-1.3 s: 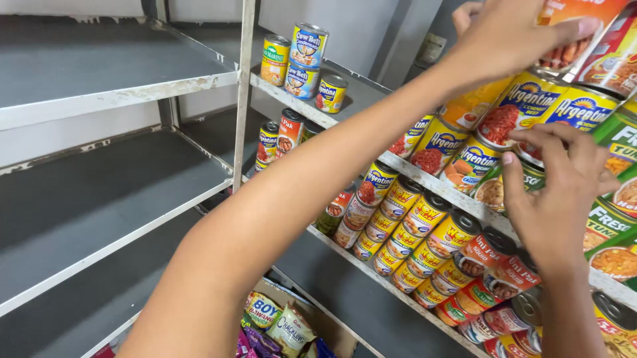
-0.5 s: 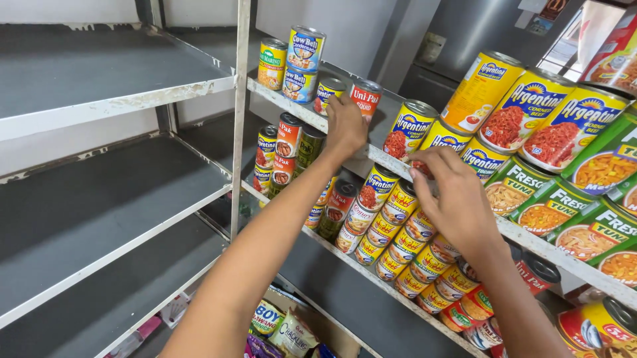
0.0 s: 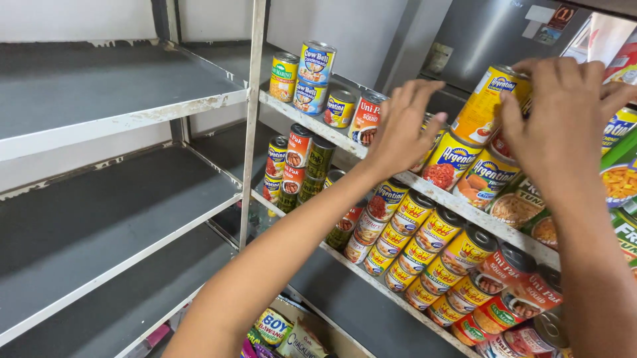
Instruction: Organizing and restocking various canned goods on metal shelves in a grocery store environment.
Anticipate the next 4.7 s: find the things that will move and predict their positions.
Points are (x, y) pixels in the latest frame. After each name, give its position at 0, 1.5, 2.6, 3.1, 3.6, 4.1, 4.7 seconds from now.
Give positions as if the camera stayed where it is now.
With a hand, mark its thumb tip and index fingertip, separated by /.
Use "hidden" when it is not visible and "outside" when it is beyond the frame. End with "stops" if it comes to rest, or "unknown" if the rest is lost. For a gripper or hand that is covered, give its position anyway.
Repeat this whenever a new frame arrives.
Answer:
yellow Argentina corned beef can: (491, 105) (437, 126) (178, 179) outside hidden hidden hidden
yellow Argentina corned beef can: (429, 142) hidden (429, 94) (213, 129) hidden hidden hidden
left hand: (443, 118)/(438, 77) (450, 142)/(441, 123) (212, 178)/(221, 149) outside unknown
right hand: (516, 109)/(527, 91) (442, 89)/(452, 72) (422, 87)/(437, 78) unknown

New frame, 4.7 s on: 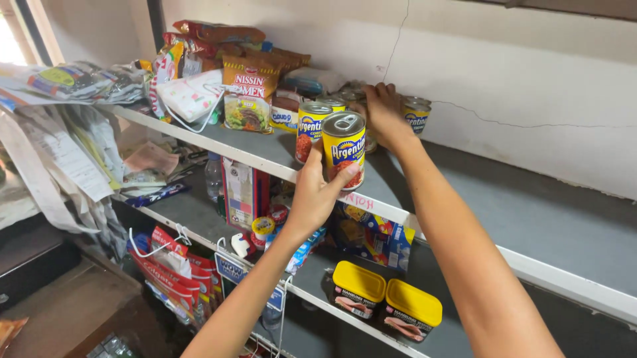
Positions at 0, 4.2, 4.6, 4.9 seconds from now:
left hand: (356, 164)/(344, 139) outside unknown

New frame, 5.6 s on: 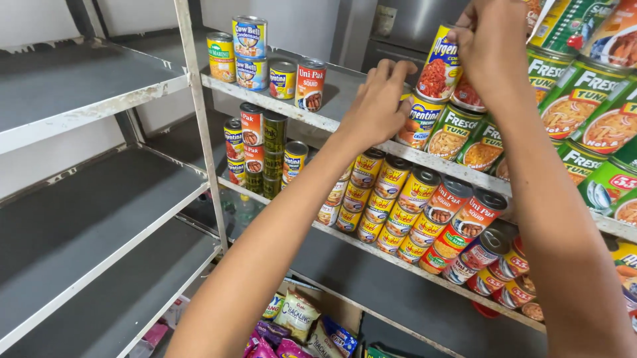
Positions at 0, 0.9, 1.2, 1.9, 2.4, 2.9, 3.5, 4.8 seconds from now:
yellow Argentina corned beef can: (442, 64) (373, 77) (310, 122) (247, 140) outside outside hidden hidden
yellow Argentina corned beef can: (404, 99) (404, 99) (389, 116) (337, 75) (57, 97) outside hidden hidden
left hand: (408, 103)/(412, 68) (393, 93)/(376, 74) (325, 134)/(315, 116) (264, 152)/(254, 137) (13, 190)/outside outside unknown
right hand: (459, 35)/(466, 34) (410, 32)/(414, 25) (392, 116)/(387, 79) (344, 74)/(329, 31) (66, 96)/(63, 66) outside unknown

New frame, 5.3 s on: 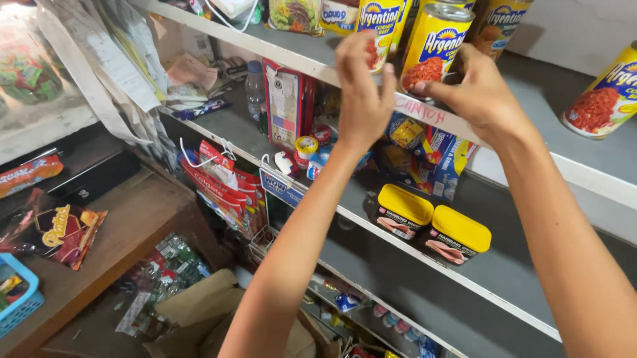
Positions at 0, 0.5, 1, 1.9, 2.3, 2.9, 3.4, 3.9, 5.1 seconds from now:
yellow Argentina corned beef can: (436, 50) (421, 48) (413, 45) (406, 38) (416, 49) stops
yellow Argentina corned beef can: (607, 95) (607, 95) (607, 95) (607, 95) (607, 95) (624, 80) outside outside outside
left hand: (384, 67)/(363, 33) (375, 58)/(346, 23) (373, 56)/(343, 24) (394, 48)/(339, 21) (405, 61)/(348, 32) (387, 66)/(362, 21) (371, 72)/(359, 27) (365, 71)/(360, 31) (370, 67)/(367, 29)
right hand: (416, 85)/(426, 58) (402, 90)/(424, 73) (399, 79)/(412, 59) (403, 71)/(435, 46) (614, 104)/outside (591, 88)/outside outside outside outside

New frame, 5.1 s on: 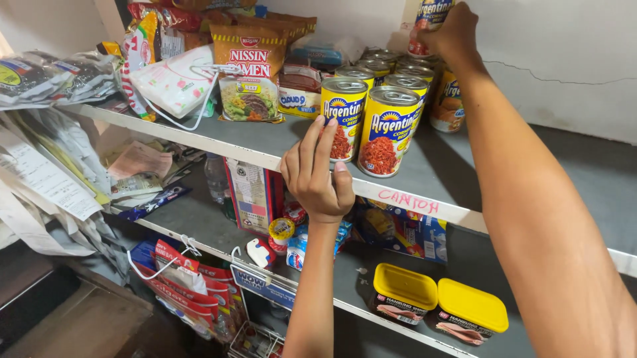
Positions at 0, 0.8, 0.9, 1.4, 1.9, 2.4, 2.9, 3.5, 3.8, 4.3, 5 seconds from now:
yellow Argentina corned beef can: (429, 25) (433, 22) (432, 40) stops
left hand: (342, 161)/(332, 121) (345, 162)/(334, 122) (343, 160)/(332, 120) (344, 159)/(327, 122) outside/(636, 208) outside unknown
right hand: (415, 31)/(446, 15) (419, 47)/(461, 21) (435, 49)/(484, 15) (632, 196)/outside outside outside unknown

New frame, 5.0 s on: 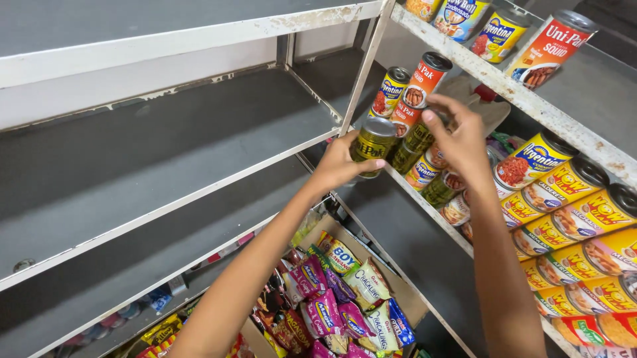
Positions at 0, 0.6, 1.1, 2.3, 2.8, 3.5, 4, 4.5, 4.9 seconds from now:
dark gold Uni-Pak can: (372, 147) (274, 132) (13, 179) outside outside outside outside outside outside
left hand: (383, 165)/(377, 137) (296, 165)/(253, 123) outside unknown
right hand: (424, 116)/(425, 99) (295, 137)/(280, 99) outside/(2, 125) unknown

